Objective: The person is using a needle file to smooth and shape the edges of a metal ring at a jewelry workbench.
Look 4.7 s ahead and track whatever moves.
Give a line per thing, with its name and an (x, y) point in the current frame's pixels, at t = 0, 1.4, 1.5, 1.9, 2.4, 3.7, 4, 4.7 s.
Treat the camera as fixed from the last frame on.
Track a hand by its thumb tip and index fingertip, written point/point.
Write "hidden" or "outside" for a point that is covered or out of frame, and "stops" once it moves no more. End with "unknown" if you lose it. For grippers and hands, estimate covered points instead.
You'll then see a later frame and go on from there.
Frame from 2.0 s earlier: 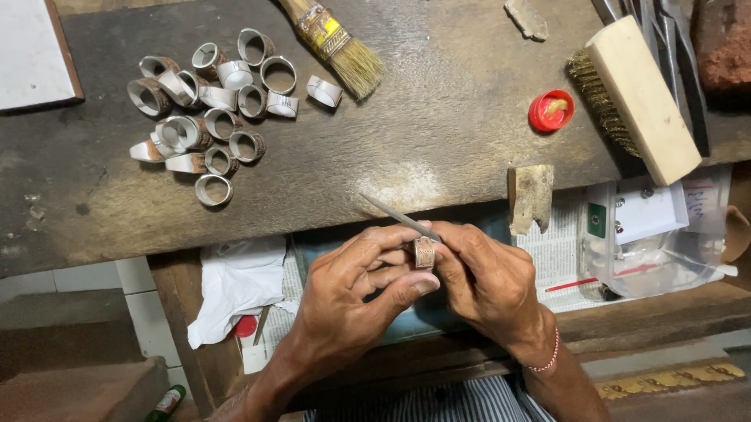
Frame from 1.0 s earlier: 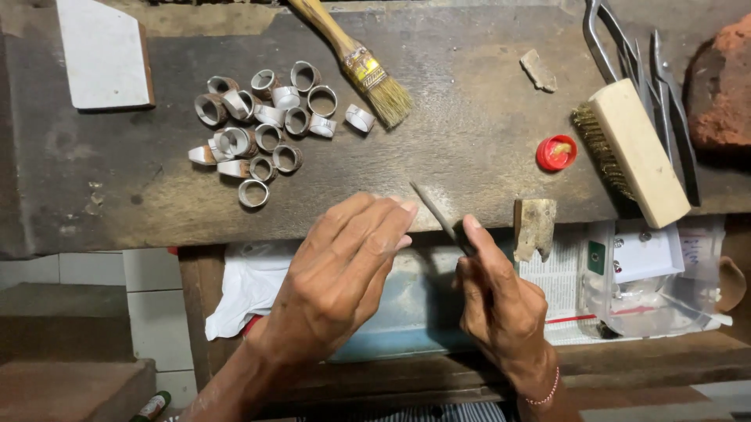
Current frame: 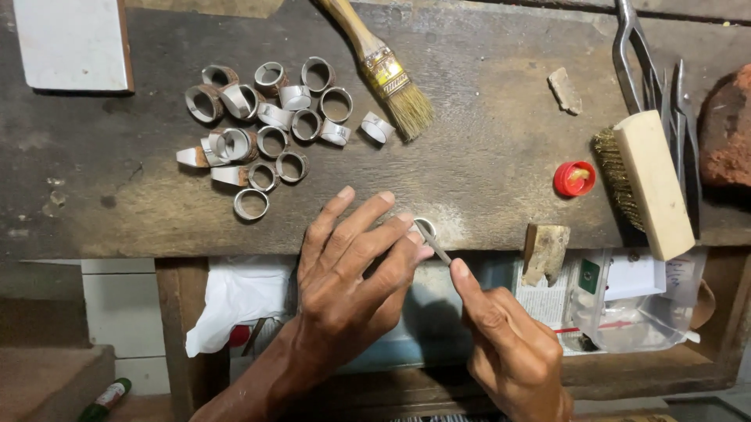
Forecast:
metal needle file: (437, 247) (430, 229) (406, 207) (427, 224) (423, 221) (455, 230) (415, 209) (445, 236)
left hand: (427, 245)/(416, 249) (397, 248)/(417, 243) (400, 246)/(418, 241) (397, 244)/(420, 240) (399, 247)/(418, 242) (413, 244)/(428, 238) (420, 246)/(426, 239) (436, 249)/(425, 247)
right hand: (474, 303)/(462, 271) (483, 285)/(451, 249) (488, 260)/(436, 229) (479, 281)/(451, 249) (487, 281)/(450, 246) (503, 286)/(486, 254) (483, 262)/(450, 229) (483, 293)/(471, 258)

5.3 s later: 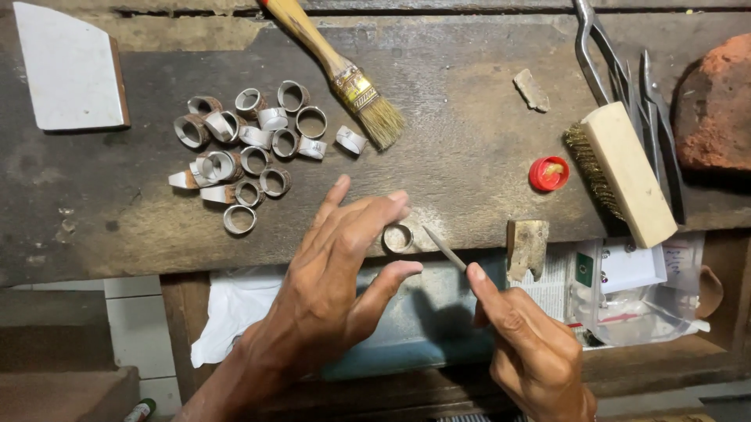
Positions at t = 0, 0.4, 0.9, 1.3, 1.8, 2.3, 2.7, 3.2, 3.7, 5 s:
metal needle file: (447, 251) (421, 260) (403, 255) (387, 245) (395, 249) (401, 249) (399, 241) (386, 226) (407, 248) (388, 233)
wide silver metal ring: (397, 238) (387, 239) (377, 234) (372, 235) (366, 233) (365, 230) stops
left hand: (420, 263)/(397, 209) (402, 254)/(397, 172) (384, 255)/(400, 177) (377, 256)/(391, 179) (369, 251)/(386, 175) (375, 250)/(364, 152) (377, 252)/(356, 140) (376, 246)/(393, 168) (366, 241)/(382, 168) (376, 247)/(334, 138)
right hand: (500, 311)/(480, 275) (489, 312)/(451, 278) (478, 302)/(436, 268) (461, 295)/(413, 261) (457, 300)/(426, 266) (465, 302)/(433, 268) (484, 286)/(433, 257) (450, 266)/(405, 233) (491, 295)/(439, 266) (462, 269)/(409, 238)

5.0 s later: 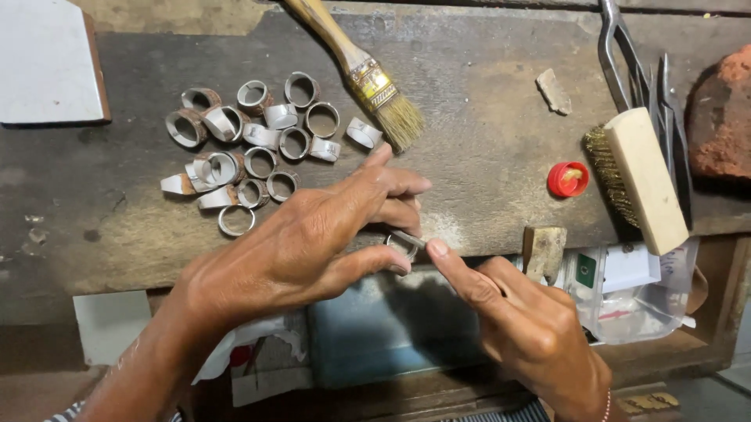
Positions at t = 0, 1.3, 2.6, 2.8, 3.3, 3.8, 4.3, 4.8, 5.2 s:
metal needle file: (414, 240) (426, 249) (431, 248) (422, 246) (427, 251) (430, 253) (443, 254) (435, 264) (422, 245)
left hand: (407, 259)/(387, 146) (407, 263)/(384, 143) (403, 252)/(385, 144) (403, 260)/(381, 148) (406, 258)/(423, 182) (409, 263)/(427, 197) (413, 263)/(425, 210) (422, 260)/(416, 234) (417, 266)/(417, 234)
right hand: (492, 279)/(440, 247) (502, 292)/(459, 265) (523, 297)/(471, 271) (500, 292)/(456, 265) (515, 300)/(463, 270) (513, 301)/(467, 273) (513, 305)/(477, 275) (520, 313)/(469, 287) (496, 284)/(446, 253)

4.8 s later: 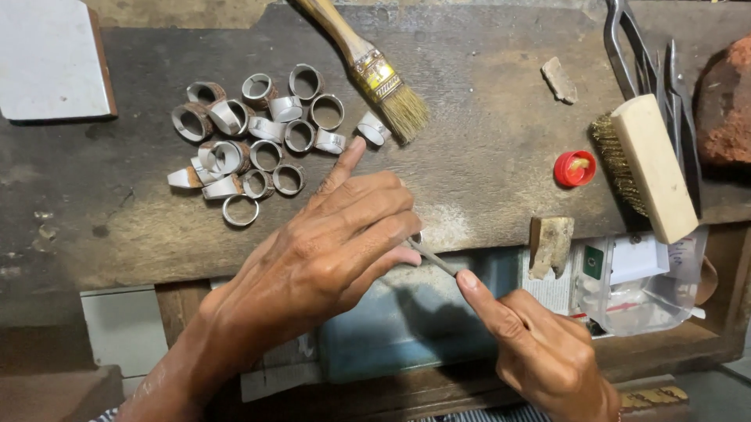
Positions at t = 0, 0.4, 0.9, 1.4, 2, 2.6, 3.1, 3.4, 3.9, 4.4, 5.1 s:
metal needle file: (435, 259) (422, 240) (415, 237) (423, 243) (436, 250) (431, 256) (434, 255) (412, 236) (421, 241) (431, 240) (413, 233)
wide silver metal ring: (410, 238) (406, 244) (409, 241) (412, 244) (405, 243) (402, 242) (403, 249) (405, 253) (399, 257) (394, 249) (397, 245)
left hand: (422, 253)/(416, 228) (417, 260)/(417, 228) (420, 262)/(416, 229) (423, 262)/(421, 227) (421, 259)/(411, 231) (420, 259)/(408, 233) (419, 265)/(413, 240) (420, 269)/(411, 241) (415, 275)/(409, 246) (416, 279)/(400, 238) (408, 255)/(402, 232)
right hand: (521, 305)/(470, 281) (496, 277)/(446, 247) (490, 281)/(441, 250) (492, 286)/(450, 252) (537, 297)/(477, 269) (523, 303)/(471, 275) (517, 303)/(477, 277) (494, 270)/(433, 245) (511, 281)/(446, 261) (515, 285)/(467, 264) (490, 271)/(441, 246)

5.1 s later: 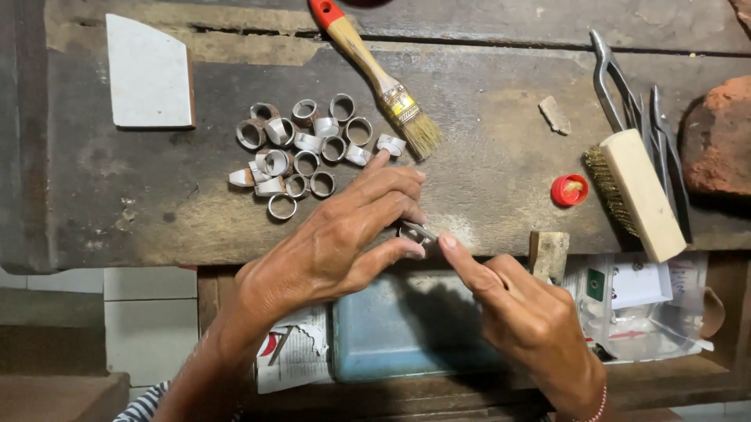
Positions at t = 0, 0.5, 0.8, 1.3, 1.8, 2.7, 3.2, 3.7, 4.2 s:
metal needle file: (425, 232) (423, 231) (429, 239) (427, 236) (428, 236) (435, 244) (441, 247) (437, 247) (435, 246)
right hand: (491, 269)/(449, 243) (492, 264)/(443, 240) (508, 280)/(454, 253) (503, 272)/(450, 248) (506, 269)/(451, 248) (535, 283)/(465, 261) (533, 285)/(471, 263) (521, 282)/(467, 260) (517, 284)/(465, 261)

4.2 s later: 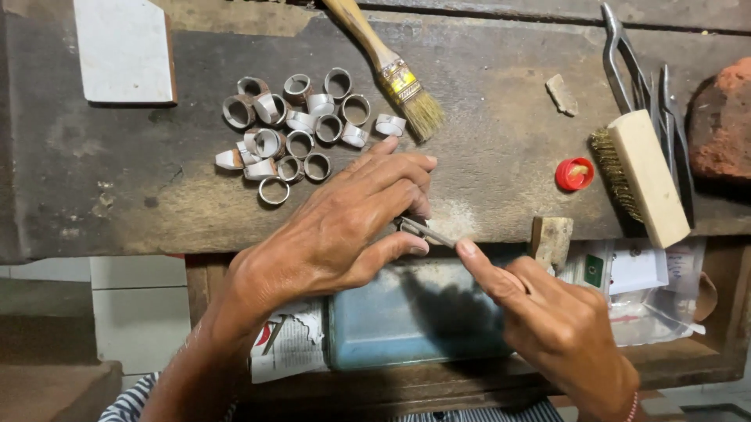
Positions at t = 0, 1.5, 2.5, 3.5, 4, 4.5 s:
right hand: (518, 272)/(465, 249) (496, 270)/(453, 238) (489, 253)/(442, 226) (505, 275)/(462, 244) stops

